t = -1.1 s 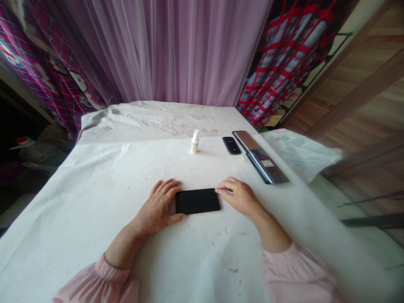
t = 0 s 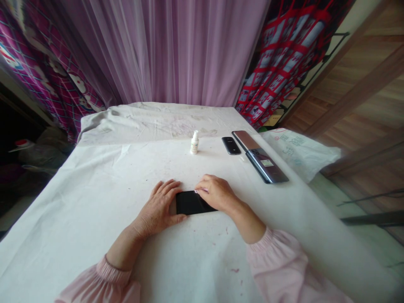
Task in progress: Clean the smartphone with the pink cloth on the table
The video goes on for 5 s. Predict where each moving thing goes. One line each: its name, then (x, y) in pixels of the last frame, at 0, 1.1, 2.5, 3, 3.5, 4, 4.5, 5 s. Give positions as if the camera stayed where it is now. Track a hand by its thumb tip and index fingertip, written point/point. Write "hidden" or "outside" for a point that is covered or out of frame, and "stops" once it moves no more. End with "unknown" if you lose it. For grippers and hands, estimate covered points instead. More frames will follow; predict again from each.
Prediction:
black smartphone: (197, 202) (198, 201) (199, 202) (197, 198) (198, 207) (204, 212) (208, 212) (209, 208)
pink cloth: (201, 191) (215, 189) (220, 188) (233, 209) (218, 187) (211, 186) (223, 187) (218, 185)
left hand: (186, 218)/(183, 193) (183, 215)/(181, 193) (184, 216)/(182, 194) (189, 218)/(179, 195) (195, 238)/(187, 207) (205, 242)/(197, 211) (206, 238)/(206, 213) (212, 235)/(207, 212)
right hand: (199, 189)/(195, 192) (212, 189)/(208, 191) (217, 189)/(214, 190) (218, 192)/(217, 194) (215, 188)/(213, 190) (209, 185)/(205, 187) (219, 187)/(216, 189) (215, 183)/(212, 185)

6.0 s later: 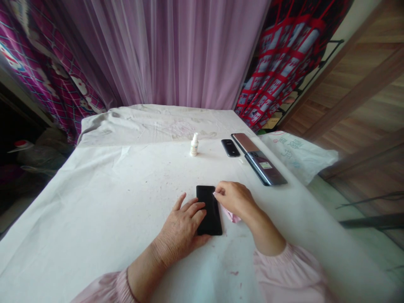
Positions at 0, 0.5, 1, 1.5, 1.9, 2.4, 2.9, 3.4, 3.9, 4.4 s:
black smartphone: (209, 210) (210, 209) (209, 209) (209, 209) (209, 209) (209, 209) (209, 208) (193, 206) (196, 204) (197, 204)
pink cloth: (230, 213) (218, 186) (232, 221) (225, 208) (217, 187) (234, 215) (218, 187) (220, 201) (211, 193) (216, 200)
left hand: (211, 238)/(207, 214) (209, 237)/(208, 214) (208, 238)/(208, 214) (207, 236)/(208, 213) (207, 235)/(208, 214) (206, 235)/(208, 214) (203, 234)/(207, 213) (192, 220)/(190, 200) (193, 217)/(192, 197) (191, 214)/(190, 196)
right hand: (217, 193)/(216, 195) (215, 186)/(213, 187) (220, 202)/(217, 203) (216, 189)/(214, 190) (215, 186)/(212, 187) (218, 199)/(215, 200) (215, 186)/(211, 187) (219, 202)/(215, 205) (209, 192)/(204, 194) (215, 200)/(209, 203)

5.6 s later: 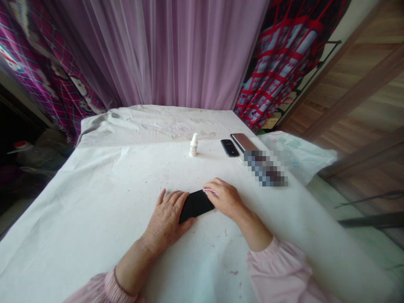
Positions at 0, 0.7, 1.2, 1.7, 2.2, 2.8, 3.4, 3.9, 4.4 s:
pink cloth: (210, 192) (216, 203) (214, 197) (212, 191) (215, 200) (215, 202) (210, 193) (213, 199) (217, 208)
right hand: (208, 190)/(202, 190) (214, 203)/(209, 206) (210, 198)/(205, 198) (208, 191)/(202, 192) (212, 201)/(207, 203) (212, 204)/(206, 207) (206, 192)/(202, 193) (210, 200)/(206, 202) (217, 208)/(210, 213)

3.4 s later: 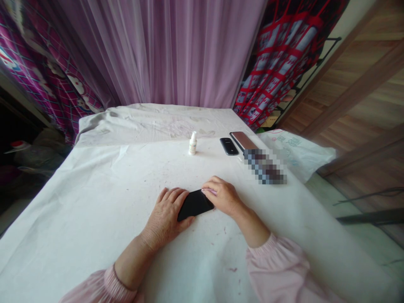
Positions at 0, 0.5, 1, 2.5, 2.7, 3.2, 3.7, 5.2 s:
black smartphone: (195, 205) (195, 204) (194, 203) (195, 204) (194, 204) (195, 204) (195, 205) (191, 195)
pink cloth: (209, 191) (212, 197) (216, 206) (214, 199) (216, 204) (212, 195) (211, 190) (206, 204)
right hand: (205, 190)/(201, 191) (209, 198)/(205, 200) (216, 206)/(209, 211) (211, 199)/(206, 201) (214, 204)/(208, 208) (208, 194)/(203, 196) (207, 191)/(203, 192) (203, 203)/(199, 205)

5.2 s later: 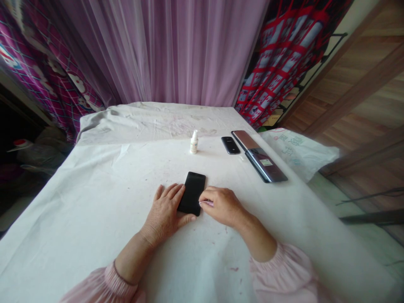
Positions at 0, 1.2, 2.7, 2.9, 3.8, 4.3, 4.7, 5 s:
pink cloth: (207, 203) (206, 201) (204, 205) (201, 212) (207, 189) (207, 187) (212, 186) (202, 192)
left hand: (196, 216)/(187, 187) (195, 214)/(187, 188) (193, 218)/(189, 189) (194, 218)/(189, 189) (192, 216)/(189, 190) (202, 218)/(189, 187) (187, 203)/(181, 182) (186, 203)/(180, 180)
right hand: (204, 202)/(200, 204) (202, 201)/(198, 204) (200, 203)/(196, 206) (198, 211)/(194, 214) (202, 188)/(199, 190) (203, 186)/(200, 187) (208, 184)/(206, 186) (198, 189)/(196, 191)

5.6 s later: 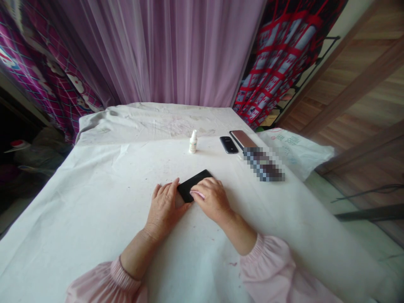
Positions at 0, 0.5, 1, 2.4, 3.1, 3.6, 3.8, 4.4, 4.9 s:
black smartphone: (194, 185) (194, 186) (194, 186) (195, 186) (195, 186) (194, 186) (193, 189) (192, 198) (192, 198)
pink cloth: (198, 194) (210, 185) (207, 188) (217, 182) (202, 193) (217, 183) (216, 187) (212, 193) (214, 198)
left hand: (186, 201)/(180, 179) (186, 202)/(180, 179) (187, 201)/(181, 179) (186, 202)/(180, 180) (185, 201)/(180, 180) (183, 201)/(179, 180) (180, 202)/(177, 181) (188, 209)/(184, 189) (188, 209)/(184, 189)
right hand: (192, 192)/(191, 194) (206, 183)/(205, 185) (203, 186)/(202, 188) (212, 181)/(211, 181) (197, 191)/(196, 193) (213, 181)/(211, 183) (213, 184)/(211, 186) (208, 189)/(205, 192) (210, 196)/(206, 198)

